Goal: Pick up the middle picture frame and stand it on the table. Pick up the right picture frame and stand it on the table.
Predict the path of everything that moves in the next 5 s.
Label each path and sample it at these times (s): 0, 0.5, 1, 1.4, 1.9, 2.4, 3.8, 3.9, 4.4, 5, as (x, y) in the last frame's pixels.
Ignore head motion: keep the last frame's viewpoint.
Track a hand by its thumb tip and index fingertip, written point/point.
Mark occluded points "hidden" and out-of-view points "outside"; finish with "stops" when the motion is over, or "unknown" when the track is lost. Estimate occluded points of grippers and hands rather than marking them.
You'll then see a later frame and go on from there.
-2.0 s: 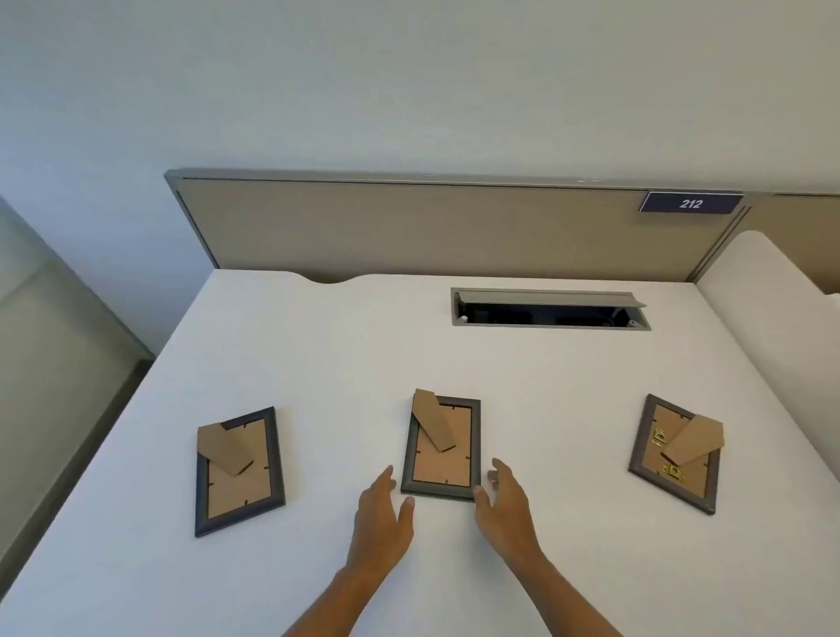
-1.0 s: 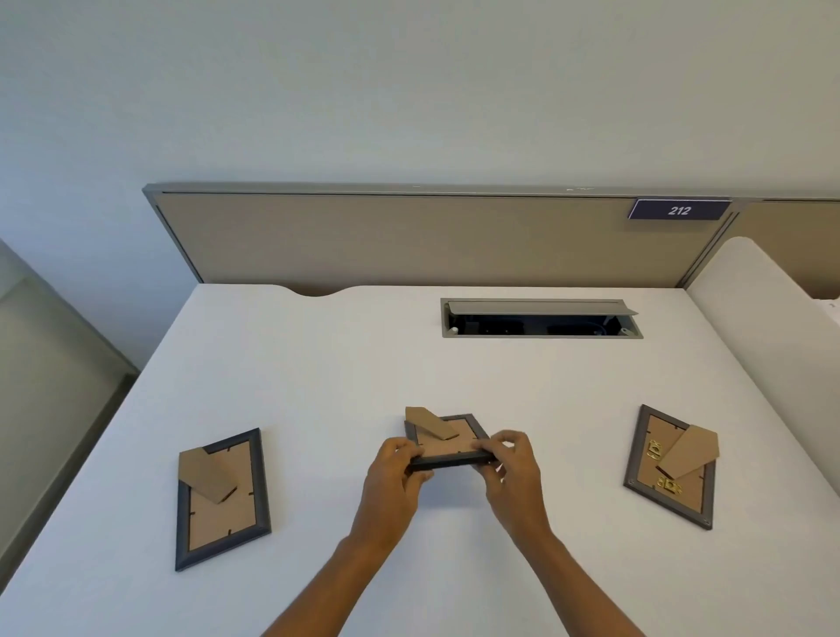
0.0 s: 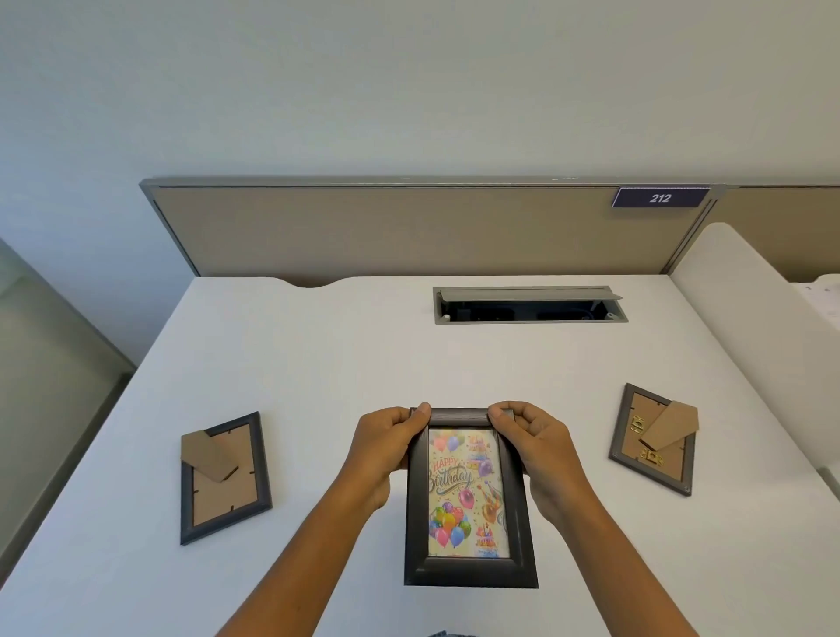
black picture frame with birthday print: (467, 495) (471, 507) (472, 484) (481, 504) (496, 503) (537, 463) (553, 452) (553, 452) (565, 452) (562, 449)
left hand: (423, 403)/(429, 424) (431, 421)/(431, 424) (445, 490)/(441, 464) (442, 506)/(448, 482) (466, 500)/(466, 480) (519, 431)/(514, 401) (527, 404)/(532, 387) (526, 405)/(532, 390) (567, 422)/(556, 378) (672, 500)/(657, 458)
right hand: (495, 406)/(492, 412) (507, 423)/(505, 419) (509, 495)/(510, 466) (500, 532)/(504, 473) (504, 537)/(506, 473) (600, 447)/(545, 441) (611, 428)/(577, 430) (611, 428)/(577, 430) (595, 440)/(586, 446) (674, 491)/(693, 479)

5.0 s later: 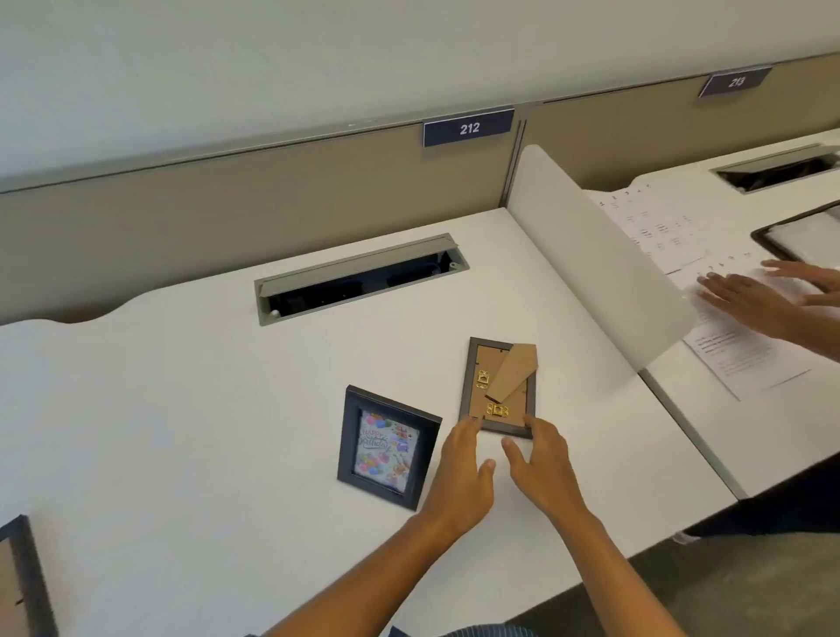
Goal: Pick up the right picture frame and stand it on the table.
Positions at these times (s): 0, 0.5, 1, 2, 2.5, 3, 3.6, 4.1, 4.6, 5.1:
black picture frame with flower pot print: (499, 386) (492, 380) (508, 375) (551, 479) (549, 503) (553, 513) (569, 492) (562, 477) (551, 459) (551, 459)
left hand: (496, 457)/(482, 415) (475, 421)/(456, 392) (487, 407)/(477, 377) (535, 396)/(533, 399) (531, 414)/(527, 425) (536, 432)/(532, 423) (524, 478)/(528, 454) (508, 476)/(520, 456) (494, 460)/(509, 444) (497, 454)/(509, 437)
right hand: (504, 440)/(523, 417) (506, 421)/(514, 401) (542, 413)/(540, 387) (621, 409)/(586, 414) (617, 428)/(582, 439) (632, 442)/(592, 448) (607, 533)/(606, 487) (563, 514)/(611, 438) (561, 497)/(617, 419) (557, 497)/(599, 410)

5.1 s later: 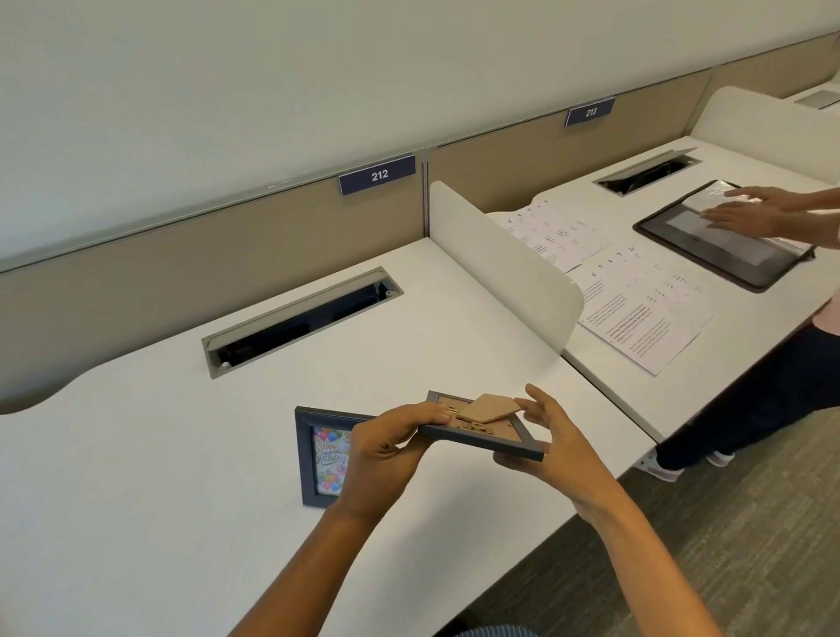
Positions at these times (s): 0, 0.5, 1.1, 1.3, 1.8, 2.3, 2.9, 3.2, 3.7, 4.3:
black picture frame with flower pot print: (483, 424) (487, 416) (478, 401) (474, 395) (467, 390) (463, 386) stops
left hand: (433, 424)/(439, 407) (450, 412)/(456, 402) (452, 361)/(453, 340) (448, 350)/(447, 333) (439, 343)/(441, 337) (432, 343)/(440, 342) (433, 348)/(436, 347) (431, 348)/(424, 338) (393, 344)/(359, 307) (222, 399)/(184, 360)
right hand: (492, 454)/(520, 381) (496, 437)/(508, 370) (525, 348)/(484, 369) (519, 343)/(482, 365) (498, 338)/(472, 361) (484, 336)/(466, 359) (486, 345)/(473, 366) (491, 342)/(486, 371) (469, 351)/(493, 317) (337, 372)/(351, 321)

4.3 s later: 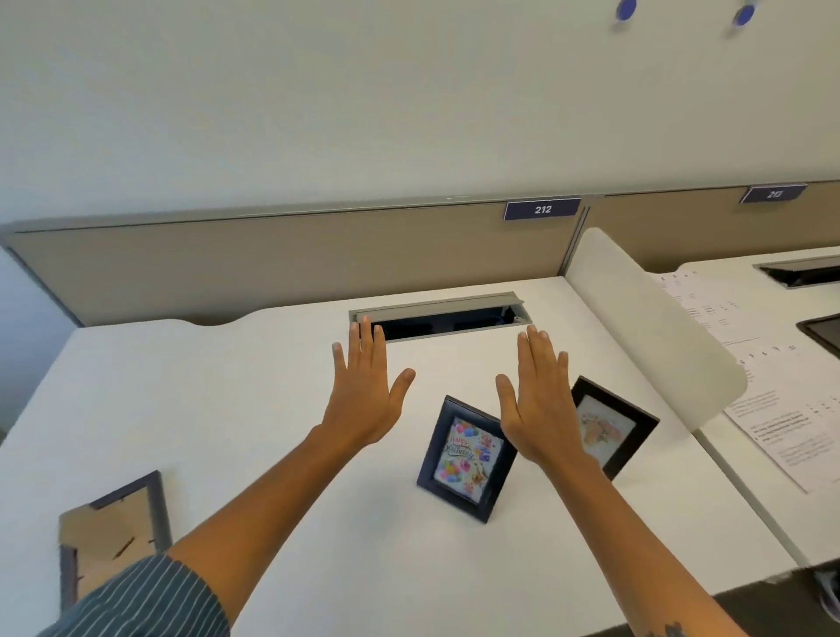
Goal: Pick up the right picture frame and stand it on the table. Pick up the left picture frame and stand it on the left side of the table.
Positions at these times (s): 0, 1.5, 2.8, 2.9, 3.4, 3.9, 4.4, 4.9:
brown picture frame with donut print: (114, 539) (99, 548) (77, 524) (88, 522) (139, 524) (209, 509) (258, 487) (258, 483)
left hand: (412, 369)/(382, 327) (90, 603)/(13, 597) (29, 528)/(16, 528) (30, 512)/(24, 520) (39, 471)/(74, 492) (119, 452)/(151, 473) (217, 467)/(205, 460) (222, 507)/(214, 491)
right hand: (507, 377)/(528, 336) (147, 584)/(174, 537) (122, 477)/(125, 476) (121, 455)/(130, 461) (171, 416)/(177, 440) (236, 403)/(241, 426) (278, 423)/(285, 418) (296, 498)/(295, 463)

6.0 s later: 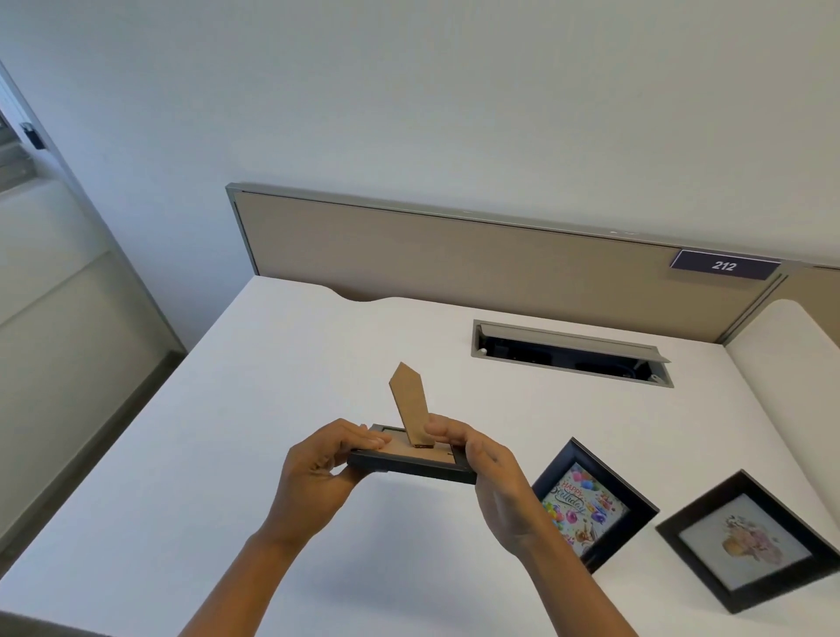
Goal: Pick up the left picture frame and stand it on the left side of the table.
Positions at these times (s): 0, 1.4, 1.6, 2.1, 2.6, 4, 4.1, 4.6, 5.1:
brown picture frame with donut print: (413, 454) (452, 489) (450, 492) (449, 492) (448, 493) (404, 446) (385, 428) (307, 348) (266, 286)
left hand: (375, 453)/(378, 438) (438, 450)/(446, 427) (437, 454)/(445, 430) (439, 450)/(446, 427) (438, 448)/(439, 436) (363, 436)/(371, 424) (344, 420)/(352, 408) (271, 344)/(280, 340) (236, 283)/(243, 280)
right hand: (463, 428)/(428, 429) (498, 474)/(472, 479) (496, 477)/(470, 483) (499, 478)/(472, 484) (504, 471)/(471, 480) (455, 401)/(417, 422) (431, 384)/(395, 405) (339, 304)/(314, 329) (284, 244)/(274, 269)

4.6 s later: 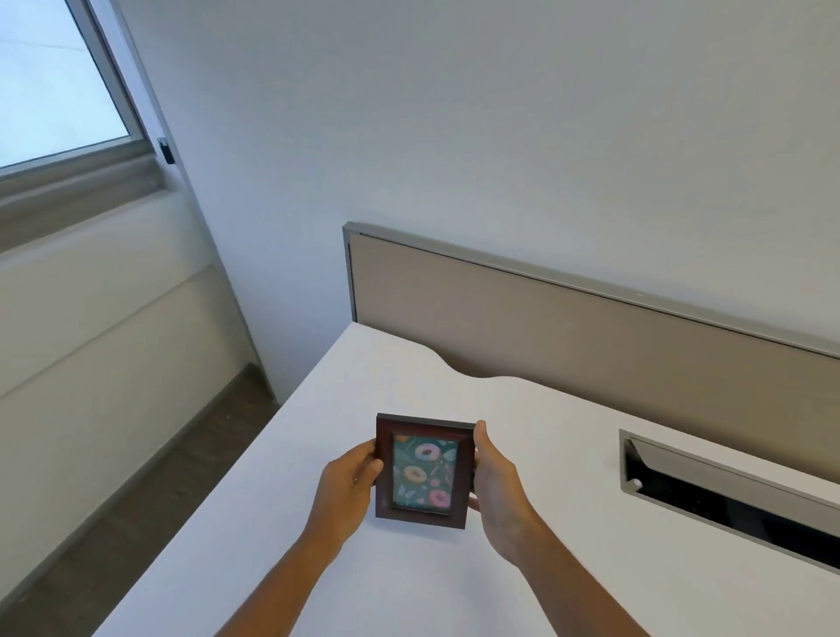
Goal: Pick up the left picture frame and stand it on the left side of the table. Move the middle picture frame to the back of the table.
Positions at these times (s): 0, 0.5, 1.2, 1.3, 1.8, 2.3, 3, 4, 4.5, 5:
brown picture frame with donut print: (424, 472) (372, 356) (361, 342) stops
left hand: (377, 456)/(388, 449) (339, 349)/(347, 345) (328, 341)/(333, 333) (329, 341)/(329, 335) (353, 370)/(320, 339) (411, 445)/(375, 398) outside/(562, 589) outside outside outside
right hand: (478, 423)/(435, 444) (404, 310)/(383, 335) (391, 299)/(370, 326) (389, 302)/(368, 328) (406, 359)/(419, 344) (449, 441)/(464, 400) outside/(637, 607) outside outside outside

